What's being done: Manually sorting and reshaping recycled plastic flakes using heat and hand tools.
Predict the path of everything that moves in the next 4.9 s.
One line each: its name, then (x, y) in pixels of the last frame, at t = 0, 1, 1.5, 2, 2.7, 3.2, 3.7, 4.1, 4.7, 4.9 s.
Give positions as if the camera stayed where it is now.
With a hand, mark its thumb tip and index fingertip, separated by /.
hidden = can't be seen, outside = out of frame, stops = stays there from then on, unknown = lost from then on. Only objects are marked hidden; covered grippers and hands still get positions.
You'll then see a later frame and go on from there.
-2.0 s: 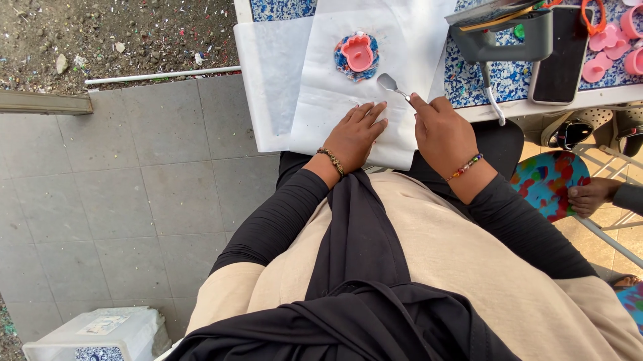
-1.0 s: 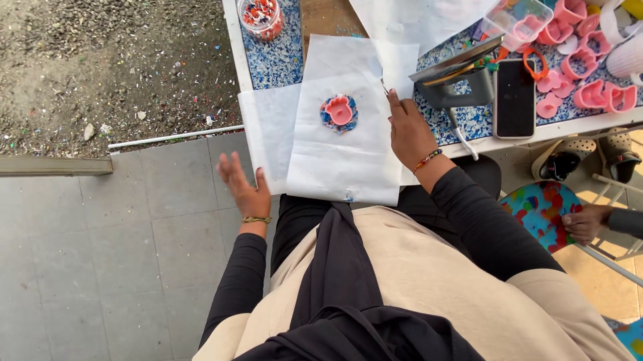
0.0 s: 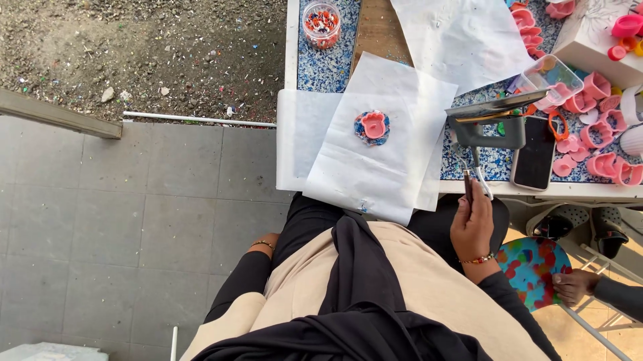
metal palette knife with dark handle: (466, 172) (454, 169) (452, 169) (452, 166) (453, 165) (453, 166) (452, 165) (453, 165) (444, 160) (440, 139)
left hand: (284, 235)/(281, 237) (280, 229)/(276, 231) (279, 232)/(276, 231) (280, 231)/(276, 232) (280, 232)/(276, 232) (280, 232)/(276, 232) (282, 231)/(277, 234) (283, 231)/(278, 233) (281, 228)/(278, 228) (281, 217)/(278, 215)
right hand: (461, 200)/(472, 179) (463, 193)/(466, 180) (460, 192)/(462, 179) (459, 190)/(459, 180) (460, 190)/(460, 180) (460, 190)/(461, 180) (460, 190)/(461, 180) (459, 189)/(461, 180) (456, 190)/(457, 167) (452, 176)/(455, 149)

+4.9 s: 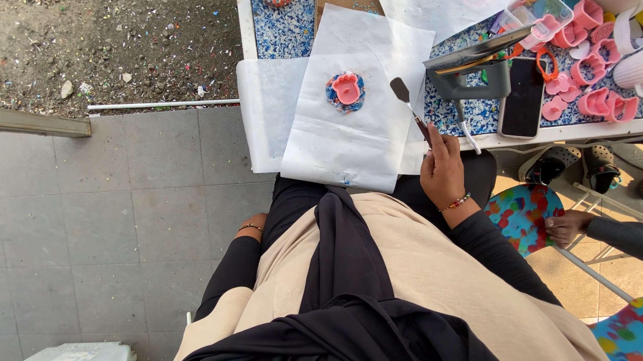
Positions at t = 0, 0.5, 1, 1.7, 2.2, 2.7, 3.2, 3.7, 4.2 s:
metal palette knife with dark handle: (415, 115) (391, 125) (380, 122) (377, 107) (370, 122) (417, 86) (412, 96) (389, 129) (394, 115)
left hand: (265, 210)/(262, 208) (286, 148)/(284, 137) (351, 163)/(362, 139) (350, 163)/(361, 138) (350, 162)/(363, 137) (352, 161)/(365, 136) (348, 164)/(359, 135) (349, 166)/(361, 139) (361, 166)/(373, 138)
right hand: (431, 154)/(431, 125) (406, 151)/(404, 129) (393, 147)/(392, 126) (398, 121)/(392, 105) (382, 150)/(379, 122) (417, 116)/(428, 87) (426, 130)/(428, 104) (401, 147)/(400, 133) (405, 128)/(399, 112)

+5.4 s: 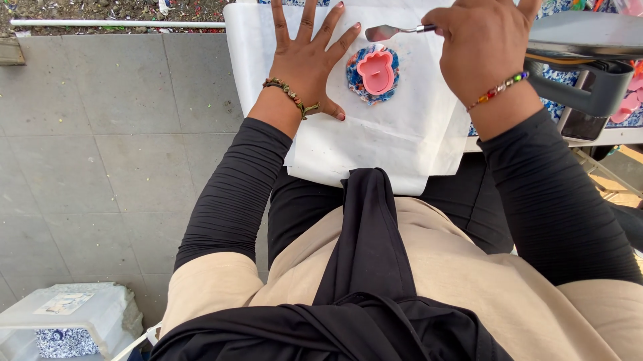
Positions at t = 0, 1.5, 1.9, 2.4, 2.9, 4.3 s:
metal palette knife with dark handle: (417, 29) hidden (432, 80) (429, 73) (431, 73) (417, 66)

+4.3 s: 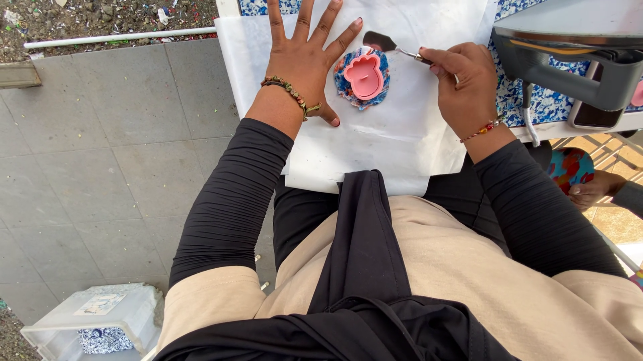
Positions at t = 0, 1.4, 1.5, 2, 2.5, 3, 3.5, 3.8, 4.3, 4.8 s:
metal palette knife with dark handle: (415, 56) (402, 125) (402, 125) (408, 113) (393, 138) (381, 129) (381, 119) (401, 133) (417, 138) (418, 139)
left hand: (328, 126)/(360, 20) (371, 168)/(397, 136) (371, 168)/(399, 136) (368, 167)/(400, 138) (369, 167)/(378, 133) (367, 163)/(373, 130) (366, 165)/(373, 131) (364, 168)/(373, 135) stops
right hand: (437, 65)/(423, 53) (413, 149)/(409, 123) (412, 147)/(408, 121) (421, 131)/(418, 108) (403, 161)/(401, 134) (396, 158)/(391, 123) (394, 151)/(393, 116) (413, 165)/(411, 129) (421, 170)/(427, 139) (422, 170)/(428, 137)

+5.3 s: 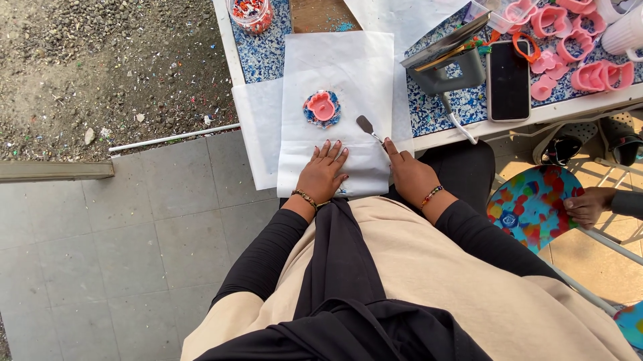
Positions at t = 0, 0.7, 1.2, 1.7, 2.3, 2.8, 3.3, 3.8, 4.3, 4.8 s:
metal palette knife with dark handle: (381, 141) (380, 141) (380, 141) (380, 142) (380, 142) (379, 142) (378, 142) (382, 140) (348, 79) (354, 73)
left hand: (346, 177)/(346, 150) (346, 177)/(347, 150) (346, 178)/(347, 151) (346, 178)/(347, 152) (346, 178)/(347, 152) (346, 178)/(347, 152) (346, 178)/(346, 152) (342, 170)/(339, 144) (286, 125)/(278, 104) (291, 126)/(281, 105)
right hand: (392, 167)/(388, 139) (392, 168)/(388, 139) (392, 169)/(389, 139) (392, 169)/(389, 139) (392, 168)/(388, 140) (391, 169)/(388, 140) (391, 169)/(387, 140) (391, 167)/(389, 138) (367, 95)/(362, 73) outside

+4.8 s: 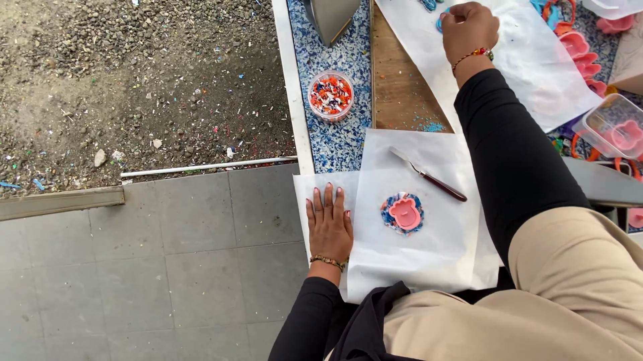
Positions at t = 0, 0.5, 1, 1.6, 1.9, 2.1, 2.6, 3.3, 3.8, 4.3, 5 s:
blue-green marbled plastic keychain: (430, 4) (437, 2) (430, 82) (450, 260) (449, 263) (448, 262) (451, 261) (453, 257) (456, 254) (459, 247) (463, 237)
left hand: (347, 212)/(339, 189) (348, 212)/(340, 187) (350, 209)/(342, 186) (343, 202)/(339, 180) stops
right hand: (445, 15)/(449, 14) (433, 12)/(450, 1) (435, 72)/(430, 59) (463, 244)/(440, 235) (464, 248)/(439, 238) (462, 249)/(437, 236) (466, 247)/(440, 233) (464, 254)/(446, 231) (467, 248)/(450, 232) (462, 251)/(451, 224) (476, 231)/(462, 220)

